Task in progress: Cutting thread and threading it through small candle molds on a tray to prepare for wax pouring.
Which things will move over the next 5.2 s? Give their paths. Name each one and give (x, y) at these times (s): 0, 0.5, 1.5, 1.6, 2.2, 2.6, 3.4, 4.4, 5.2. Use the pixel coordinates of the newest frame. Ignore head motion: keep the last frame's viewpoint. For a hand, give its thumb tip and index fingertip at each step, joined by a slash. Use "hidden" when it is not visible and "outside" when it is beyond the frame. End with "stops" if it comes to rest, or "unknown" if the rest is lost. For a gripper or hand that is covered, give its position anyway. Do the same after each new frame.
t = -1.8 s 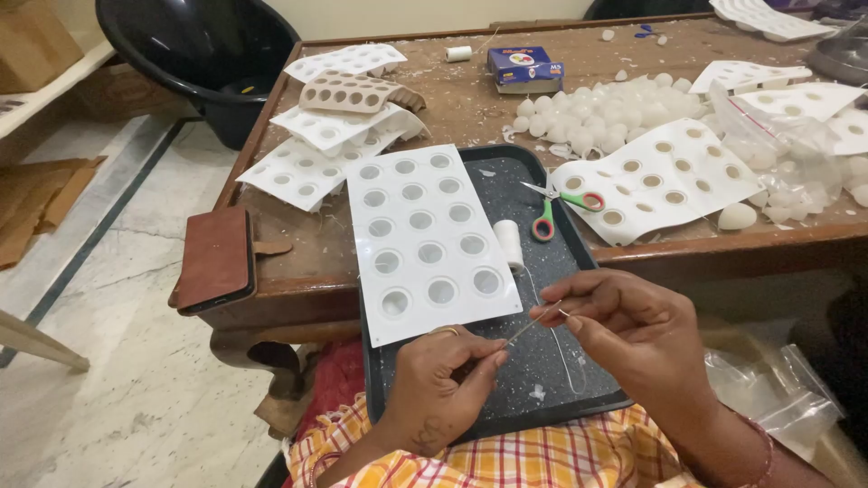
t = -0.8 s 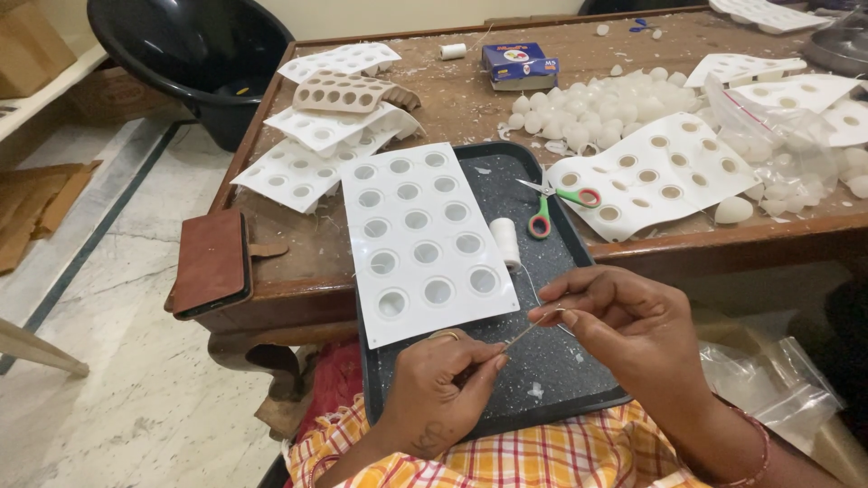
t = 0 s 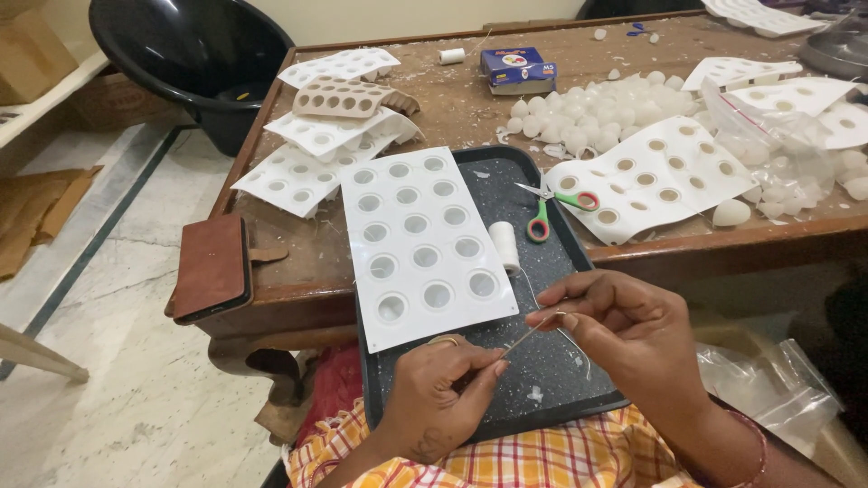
long metal needle: (523, 338) (525, 336) (527, 336) (528, 334) (532, 320) (552, 302) (592, 267) (598, 200) (544, 243)
white wick thread: (574, 344) (568, 342) (571, 352) (572, 353) (559, 325) (564, 359) (522, 287) (547, 332) (556, 339)
left hand: (501, 370)/(501, 358) (502, 371)/(500, 362) (500, 374)/(502, 360) (502, 375)/(504, 356) (528, 336)/(533, 295) (540, 324)/(536, 311) (452, 283)/(451, 287) (384, 334)/(395, 301) (439, 293)/(445, 291)
right hand: (568, 313)/(569, 323) (561, 321)/(551, 305) (564, 312)/(561, 319) (564, 310)/(555, 314) (556, 320)/(547, 318) (553, 324)/(543, 316) (559, 295)/(557, 285) (564, 300)/(563, 286) (543, 321)/(545, 314)

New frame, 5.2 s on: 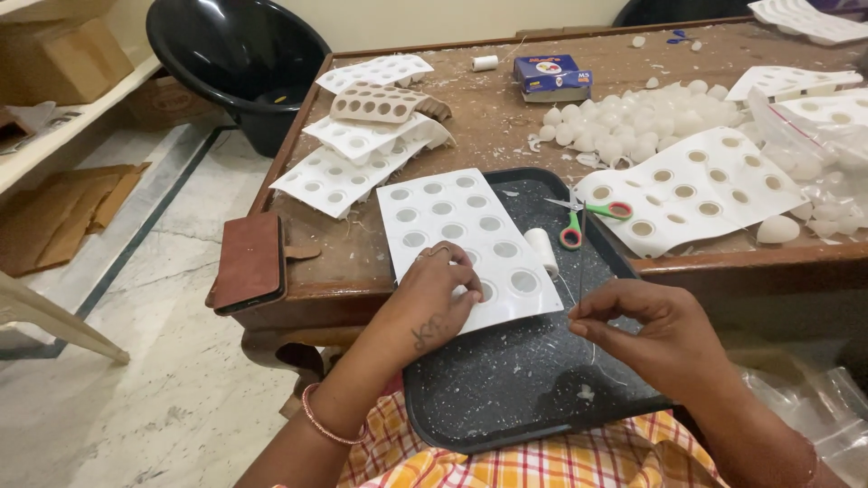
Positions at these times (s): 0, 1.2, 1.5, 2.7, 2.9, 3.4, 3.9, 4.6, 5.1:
long metal needle: (582, 251) (567, 265) (567, 263) (571, 263) (568, 259) stops
white wick thread: (591, 350) (592, 356) (590, 356) (582, 368) stops
left hand: (473, 297)/(479, 296) (478, 341)/(478, 296) (465, 336)/(478, 296) (449, 231)/(445, 217) (450, 237)/(446, 218) (452, 232)/(452, 221) (445, 220)/(446, 219) (450, 231)/(448, 226) (438, 203)/(432, 195)

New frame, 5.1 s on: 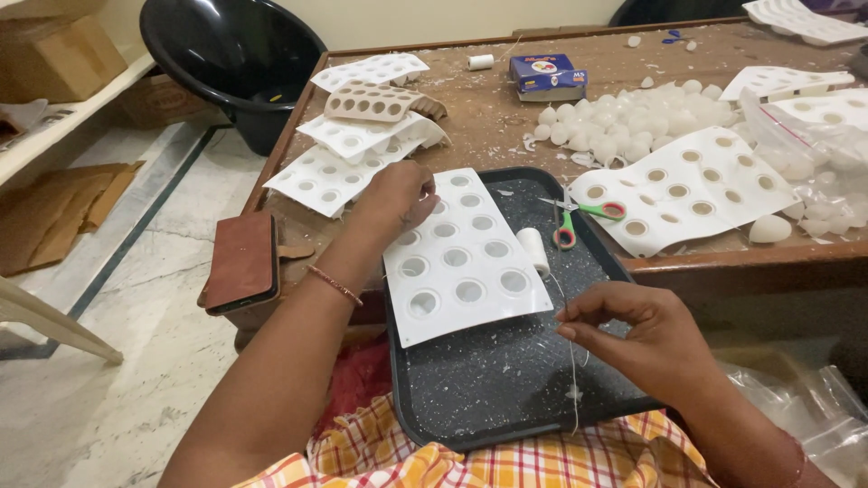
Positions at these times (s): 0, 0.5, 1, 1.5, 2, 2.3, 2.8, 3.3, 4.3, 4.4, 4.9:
white silicone candle mold: (453, 247) (455, 246) (454, 246) (453, 248) (453, 246) (455, 243) (457, 218) (456, 213) (459, 222) (460, 222) (465, 236)
long metal needle: (563, 251) (561, 251) (564, 247) (549, 225) (516, 264) (514, 264) (500, 290) (507, 295) (506, 300) (506, 299) (502, 309)
white wick thread: (574, 369) (577, 369) (576, 369) (581, 366) (579, 381) (580, 382) (580, 392) (586, 391) (587, 390) (588, 390) (579, 397)
left hand: (434, 200)/(428, 192) (409, 224)/(452, 232) (395, 229)/(439, 225) (393, 332)/(402, 280) (431, 342)/(429, 312) (439, 308)/(430, 294) (443, 234)/(454, 240) (450, 242)/(449, 233) (458, 256)/(458, 236) (457, 257)/(457, 238) (468, 288)/(461, 256)
right hand: (567, 333)/(570, 324) (567, 332)/(570, 324) (568, 334)/(571, 327) (570, 331)/(566, 305) (558, 350)/(551, 329) (559, 350)/(552, 332) (556, 362)/(549, 345) (562, 360)/(553, 345) (564, 361)/(551, 346) (557, 359)/(550, 346) (537, 355)/(533, 340)

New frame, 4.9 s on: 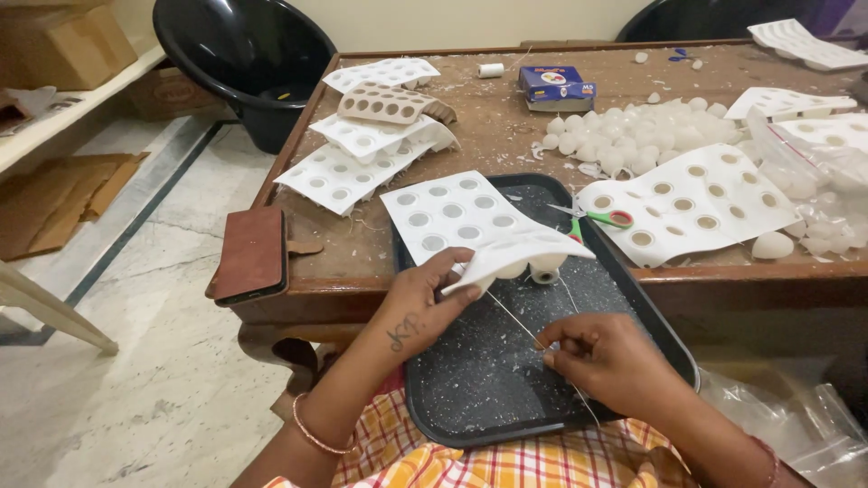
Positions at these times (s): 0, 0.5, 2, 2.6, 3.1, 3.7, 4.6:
white silicone candle mold: (477, 239) (478, 246) (468, 246) (498, 253) (493, 238) (482, 241) (482, 247)
long metal needle: (510, 313) (474, 289) (468, 233) (491, 278) (511, 317) (501, 332) (535, 380)
white wick thread: (585, 403) (563, 404) (546, 329) (538, 315) (531, 303) (509, 312) (525, 351)
left hand: (479, 290)/(472, 259) (482, 326)/(481, 282) (473, 321)/(498, 296) (469, 337)/(500, 309) (496, 311)/(496, 292) (495, 317)/(487, 294) (489, 326)/(486, 294)
right hand: (543, 360)/(539, 344) (516, 344)/(516, 328) (467, 268)/(458, 268) (714, 64)/(677, 72) (527, 329)/(521, 301) (524, 342)/(522, 327) (566, 382)/(558, 367)

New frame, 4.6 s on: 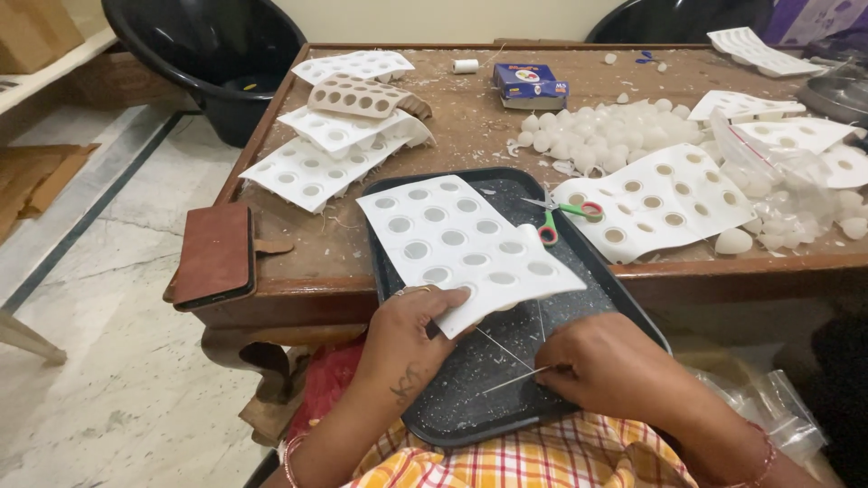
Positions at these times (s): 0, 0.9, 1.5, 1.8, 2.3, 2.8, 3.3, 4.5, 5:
long metal needle: (515, 380) (475, 345) (482, 351) (497, 356) (586, 269) (584, 267) (574, 280) (604, 297) (604, 297)
white wick thread: (507, 351) (488, 325) (483, 339) (505, 346) (544, 333) stops
left hand: (470, 326)/(466, 294) (475, 316)/(460, 292) (444, 331)/(458, 299) (453, 362)/(466, 309) (470, 393)/(468, 301) (431, 332)/(434, 274) (456, 306)/(449, 289) (474, 352)/(457, 329) (473, 321)/(463, 310)
right hand: (545, 380)/(538, 366) (488, 350)/(480, 312) (504, 354)/(492, 337) (504, 365)/(512, 344) (605, 284)/(614, 274) (598, 290)/(604, 274) (594, 277)/(599, 253) (553, 213)/(566, 206) (554, 213)/(575, 195)

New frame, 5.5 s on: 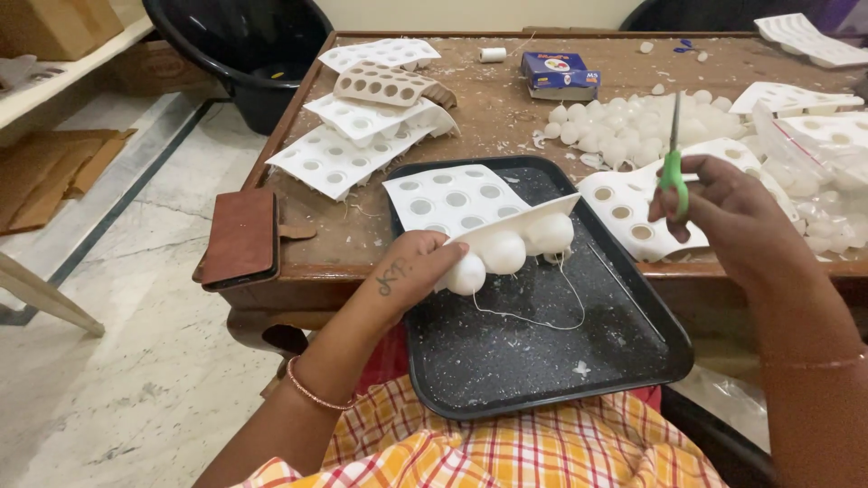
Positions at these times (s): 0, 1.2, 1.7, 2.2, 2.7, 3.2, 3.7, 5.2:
green and red scissors: (673, 174) (534, 338) (535, 336) (537, 340) (537, 341) (536, 340) (615, 333) (572, 306)
left hand: (466, 245)/(465, 269) (488, 294)/(475, 273) (486, 297)/(477, 275) (486, 296)/(477, 274) (488, 296)/(477, 274) (487, 296)/(478, 274) (483, 286)/(471, 265) (457, 247)/(447, 212)
right hand: (658, 195)/(654, 182) (550, 365)/(550, 344) (550, 361)/(547, 341) (552, 365)/(548, 349) (556, 366)/(547, 350) (552, 368)/(542, 350) (636, 367)/(625, 336) (506, 179)/(508, 180)

